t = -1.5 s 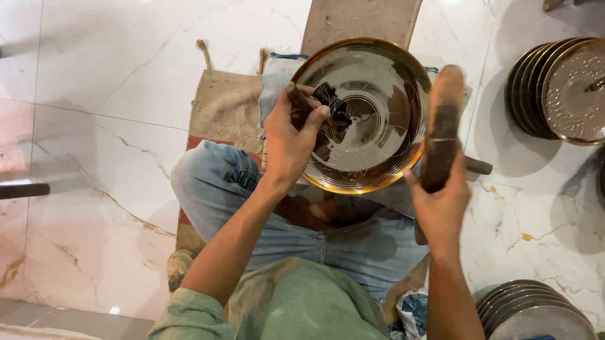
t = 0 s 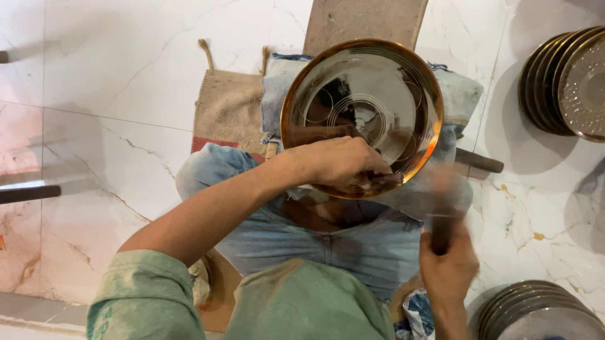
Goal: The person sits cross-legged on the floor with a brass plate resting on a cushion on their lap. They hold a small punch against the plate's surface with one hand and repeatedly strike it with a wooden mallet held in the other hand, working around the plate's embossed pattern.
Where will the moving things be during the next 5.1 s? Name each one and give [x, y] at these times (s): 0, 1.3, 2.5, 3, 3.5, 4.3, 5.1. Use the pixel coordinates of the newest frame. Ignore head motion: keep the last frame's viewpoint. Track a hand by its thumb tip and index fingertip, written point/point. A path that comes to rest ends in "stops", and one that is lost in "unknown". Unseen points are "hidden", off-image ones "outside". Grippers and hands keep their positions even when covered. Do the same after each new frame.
wooden mallet stick: [441, 222] [418, 127] [499, 198] [442, 153] [439, 119] [435, 175] [443, 145]
small metal punch: [380, 179] [330, 150] [371, 152] [339, 147] [331, 145] [359, 154] [346, 150]
left hand: [368, 184]/[392, 169] [342, 160]/[333, 144] [357, 169]/[375, 140] [344, 162]/[342, 140] [338, 160]/[334, 137] [352, 170]/[368, 146] [350, 163]/[353, 137]
right hand: [424, 232]/[465, 215] [434, 161]/[398, 95] [435, 207]/[498, 182] [440, 168]/[438, 106] [437, 161]/[437, 98] [433, 204]/[457, 157] [444, 174]/[443, 114]

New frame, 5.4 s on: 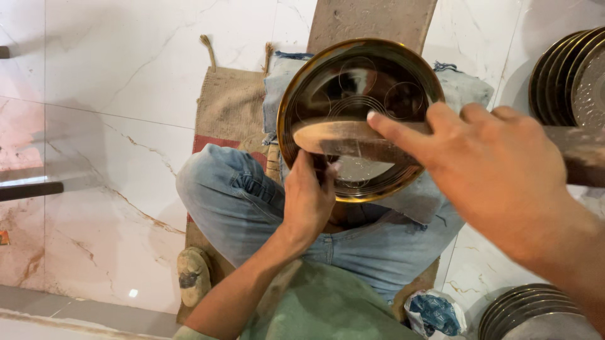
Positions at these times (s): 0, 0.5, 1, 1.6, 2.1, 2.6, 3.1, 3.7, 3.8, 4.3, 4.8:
wooden mallet stick: [444, 144] [446, 95] [459, 152] [443, 242] [461, 169] [420, 120] [453, 148] [447, 146] [425, 113] [452, 151] [470, 141]
small metal punch: [321, 165] [331, 154] [364, 153] [378, 152] [354, 152] [329, 155] [350, 153] [335, 153] [332, 154] [274, 147] [294, 160]
left hand: [335, 164]/[322, 150] [345, 162]/[332, 145] [360, 168]/[373, 144] [377, 178]/[393, 152] [354, 167]/[359, 139] [344, 164]/[329, 148] [356, 167]/[356, 145] [350, 164]/[336, 151] [350, 164]/[335, 151] [291, 147]/[277, 137] [310, 163]/[294, 150]
right hand: [422, 151]/[384, 88] [428, 141]/[441, 66] [461, 188]/[470, 132] [410, 247]/[458, 228] [453, 182]/[474, 128] [423, 147]/[418, 76] [459, 172]/[435, 105] [451, 156]/[420, 98] [432, 153]/[419, 82] [415, 176]/[456, 127] [428, 167]/[490, 135]

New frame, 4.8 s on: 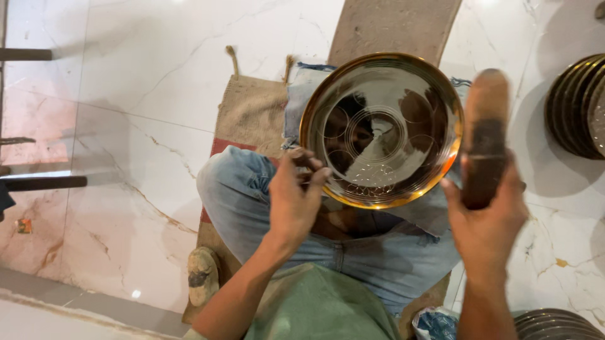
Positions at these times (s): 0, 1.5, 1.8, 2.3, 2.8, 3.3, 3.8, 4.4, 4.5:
wooden mallet stick: [484, 156] [431, 146] [421, 132] [468, 239] [482, 177] [409, 135] [430, 144] [399, 142] [445, 152]
small metal punch: [308, 166] [314, 168] [337, 155] [377, 186] [352, 151] [326, 159] [315, 174] [325, 166] [336, 168]
left hand: [323, 170]/[309, 156] [329, 167]/[318, 162] [343, 166]/[340, 152] [370, 196]/[390, 184] [353, 166]/[353, 139] [335, 167]/[330, 155] [332, 172]/[319, 172] [340, 170]/[331, 164] [345, 170]/[338, 163]
right hand: [440, 180]/[504, 151] [405, 150]/[361, 90] [433, 164]/[413, 104] [424, 241]/[469, 220] [441, 201]/[494, 163] [439, 163]/[396, 108] [417, 143]/[352, 110] [424, 155]/[363, 102] [439, 162]/[388, 102]

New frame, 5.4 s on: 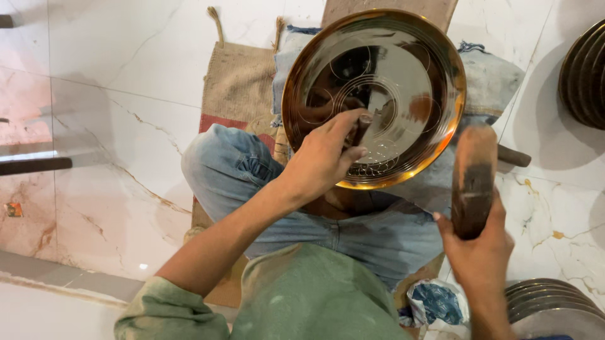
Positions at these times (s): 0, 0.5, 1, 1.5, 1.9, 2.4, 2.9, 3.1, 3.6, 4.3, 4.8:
wooden mallet stick: [471, 198] [436, 106] [449, 151] [451, 118] [457, 119] [467, 133] [461, 181] [433, 140] [549, 184] [480, 136] [457, 210]
small metal punch: [356, 132] [341, 134] [314, 168] [317, 163] [330, 154] [359, 133] [333, 111] [316, 124] [346, 134] [367, 134] [405, 164]
left hand: [365, 153]/[368, 117] [350, 146]/[344, 125] [331, 160]/[313, 147] [333, 155]/[318, 149] [344, 150]/[331, 147] [365, 149]/[361, 134] [354, 125]/[354, 107] [338, 123]/[326, 110] [367, 143]/[354, 120] [369, 147]/[377, 121] [388, 173]/[415, 158]
right hand: [437, 218]/[491, 183] [449, 149]/[432, 75] [421, 148]/[349, 113] [405, 131]/[332, 90] [447, 129]/[371, 74] [481, 169]/[470, 101] [427, 197]/[476, 158] [411, 167]/[461, 130] [468, 160]/[541, 140] [482, 168]/[484, 95] [448, 228]/[494, 204]

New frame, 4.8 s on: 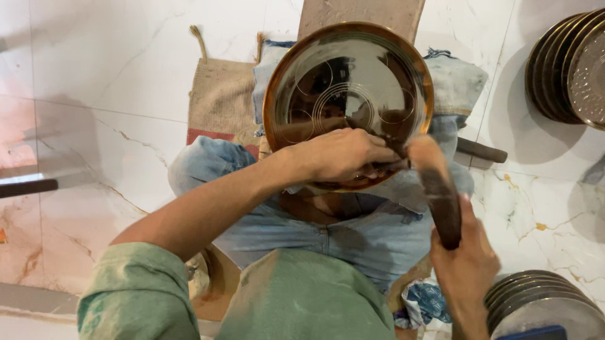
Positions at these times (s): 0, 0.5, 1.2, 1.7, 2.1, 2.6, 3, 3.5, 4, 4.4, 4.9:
wooden mallet stick: [442, 208] [451, 238] [475, 177] [504, 164] [458, 132] [466, 123] [452, 182] [445, 216] [453, 192] [454, 150] [393, 95]
small metal punch: [389, 166] [391, 169] [376, 144] [326, 140] [322, 144] [356, 129] [383, 147] [392, 150] [384, 148] [342, 125] [318, 135]
left hand: [373, 175]/[398, 159] [374, 177]/[404, 168] [371, 159]/[387, 137] [346, 144]/[329, 126] [341, 140]/[326, 127] [360, 144]/[367, 120] [371, 161]/[393, 138] [375, 166]/[408, 147] [375, 162]/[400, 143] [354, 135]/[352, 115] [339, 133]/[323, 129]
right hand: [435, 226]/[477, 200] [409, 246]/[480, 229] [443, 209]/[479, 165] [433, 170]/[494, 128] [427, 132]/[398, 66] [456, 161]/[475, 98] [434, 200]/[474, 170] [414, 227]/[474, 206] [431, 212]/[481, 178] [456, 188]/[477, 129] [422, 141]/[418, 68]

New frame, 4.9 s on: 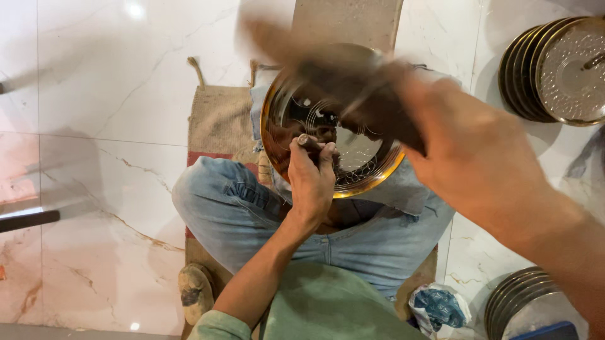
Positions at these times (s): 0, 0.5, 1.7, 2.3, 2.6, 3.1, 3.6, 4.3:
wooden mallet stick: [378, 104] [445, 131] [468, 143] [440, 83] [441, 129] [476, 191] [471, 111] [437, 128]
small metal punch: [313, 148] [345, 133] [365, 134] [322, 136] [353, 131] [376, 137] [352, 130] [339, 129]
left hand: [332, 145]/[317, 142] [351, 146]/[350, 124] [362, 152]/[374, 128] [341, 141]/[326, 128] [359, 143]/[360, 120] [370, 153]/[389, 127] [356, 142]/[361, 118] [350, 140]/[341, 117]
right hand: [409, 144]/[397, 78] [457, 170]/[444, 103] [446, 174]/[473, 133] [423, 122]/[445, 41] [451, 161]/[454, 103] [440, 206]/[501, 178] [455, 155]/[469, 99] [456, 152]/[442, 86]

